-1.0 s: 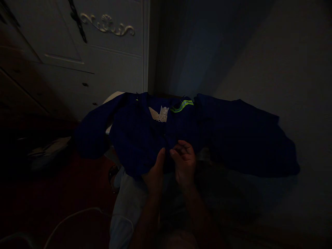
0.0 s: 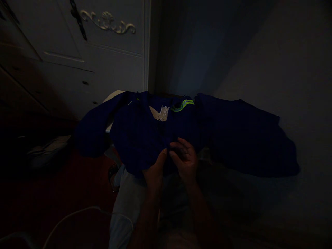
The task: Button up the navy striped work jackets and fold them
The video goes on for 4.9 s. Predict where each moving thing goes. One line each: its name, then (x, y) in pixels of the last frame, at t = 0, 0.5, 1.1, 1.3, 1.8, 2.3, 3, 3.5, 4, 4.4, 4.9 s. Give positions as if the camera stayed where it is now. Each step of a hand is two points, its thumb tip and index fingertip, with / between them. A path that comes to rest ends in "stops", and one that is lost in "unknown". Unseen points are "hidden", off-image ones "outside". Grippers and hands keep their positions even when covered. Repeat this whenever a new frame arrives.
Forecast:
left hand: (164, 149)/(152, 144) (164, 149)/(153, 142) (165, 150)/(152, 142) (165, 149)/(153, 141) (167, 149)/(153, 140) (167, 147)/(153, 139) (163, 144)/(149, 139) (165, 145)/(148, 138) (166, 144)/(150, 137) (165, 144)/(151, 139) (164, 148)/(155, 144)
right hand: (171, 152)/(177, 140) (167, 154)/(167, 136) (168, 152)/(169, 136) (169, 151)/(168, 136) (173, 148)/(165, 138) (173, 147)/(166, 138) (169, 148)/(164, 139) (171, 146)/(165, 143) (173, 145)/(169, 142) (171, 147)/(167, 143) (173, 148)/(170, 143)

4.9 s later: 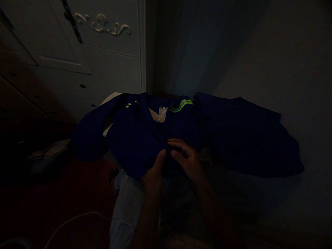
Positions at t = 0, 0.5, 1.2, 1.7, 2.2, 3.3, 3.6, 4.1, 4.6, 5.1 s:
left hand: (162, 150)/(153, 147) (161, 150)/(148, 146) (170, 161)/(167, 157) (170, 161)/(168, 155) unknown
right hand: (171, 151)/(167, 145) (173, 151)/(172, 144) (178, 147)/(178, 142) (178, 147)/(178, 142) (174, 151)/(171, 143) (170, 150)/(167, 141) (169, 149)/(165, 141) (171, 146)/(166, 142) (172, 144)/(168, 142) (173, 142)/(169, 139)

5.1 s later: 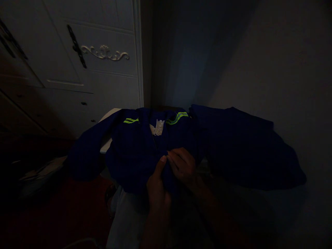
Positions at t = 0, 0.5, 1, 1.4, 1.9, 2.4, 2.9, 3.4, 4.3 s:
navy work jacket with reflective stripes: (149, 150) (151, 150) (152, 146) (153, 143) (153, 144) (151, 148) (151, 150) (152, 147) (153, 144)
left hand: (164, 158)/(163, 157) (163, 191)/(159, 222) (165, 154)/(165, 152) (164, 152)/(166, 150) (160, 157)/(165, 155) (148, 161)/(147, 165) (153, 163)/(148, 164) (157, 155)/(156, 151) (163, 152)/(163, 147)
right hand: (169, 158)/(165, 154) (173, 153)/(170, 151) (172, 151)/(168, 150) (172, 152)/(167, 149) (168, 153)/(166, 153) (167, 175)/(164, 172) (160, 160)/(162, 159) (164, 151)/(167, 153) (165, 148)/(164, 148)

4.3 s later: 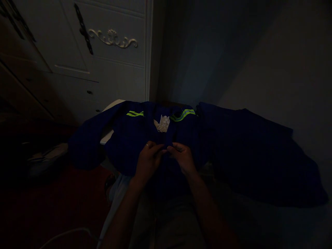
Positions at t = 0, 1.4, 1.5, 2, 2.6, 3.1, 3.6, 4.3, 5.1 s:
left hand: (165, 150)/(165, 145) (161, 145)/(162, 149) (162, 144)/(162, 149) (167, 143)/(167, 150) (164, 141)/(166, 145) (164, 143)/(164, 145) (165, 141)/(163, 144) (165, 143)/(166, 144) (166, 144)/(168, 142)
right hand: (167, 147)/(166, 146) (167, 144)/(170, 135) (166, 145)/(169, 134) (167, 144)/(169, 131) (166, 145)/(171, 126) (167, 143)/(173, 130) (166, 147)/(166, 131) (169, 144)/(168, 135) (169, 146)/(168, 138)

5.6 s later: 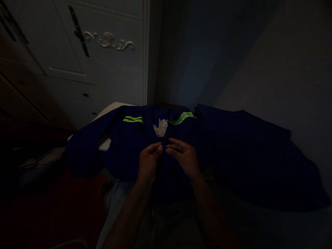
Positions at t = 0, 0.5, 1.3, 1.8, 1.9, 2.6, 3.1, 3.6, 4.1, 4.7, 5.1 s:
navy work jacket with reflective stripes: (153, 142) (153, 143) (153, 143) (153, 142) (153, 141) (153, 142) (154, 148) (154, 150) (159, 148) stops
left hand: (165, 146)/(164, 144) (166, 145)/(165, 145) (167, 145)/(165, 145) (167, 145)/(167, 148) (167, 145)/(166, 147) (164, 145)/(162, 151) (149, 147)/(150, 152) (154, 138)/(149, 141) (166, 122)/(167, 126) (163, 137)/(163, 137) (164, 130)/(161, 132)
right hand: (166, 150)/(168, 139) (168, 148)/(169, 139) (170, 147)/(171, 138) (168, 151)/(167, 141) (168, 149)/(168, 140) (166, 151)/(165, 142) (170, 159)/(167, 151) (155, 134)/(159, 135) (178, 130)/(179, 133) (173, 133)/(168, 124) (167, 134)/(164, 133)

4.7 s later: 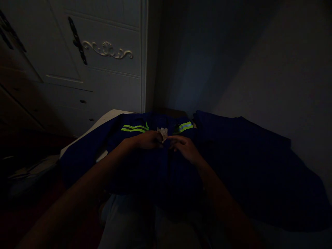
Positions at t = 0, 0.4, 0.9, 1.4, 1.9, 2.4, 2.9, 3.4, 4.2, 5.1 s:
left hand: (162, 148)/(162, 148) (163, 141)/(160, 143) (160, 142)/(158, 143) (161, 148)/(158, 147) (160, 145)/(157, 144) (160, 146)/(158, 146) (160, 148)/(158, 149) (159, 147)/(155, 150) (141, 136)/(146, 135) (154, 132)/(156, 125)
right hand: (172, 144)/(167, 135) (166, 145)/(163, 144) (161, 144)/(158, 141) (162, 146)/(158, 142) (165, 145)/(159, 141) (163, 146)/(160, 143) (163, 146)/(161, 145) (160, 143)/(163, 148) (167, 134)/(171, 132) (168, 124)/(172, 124)

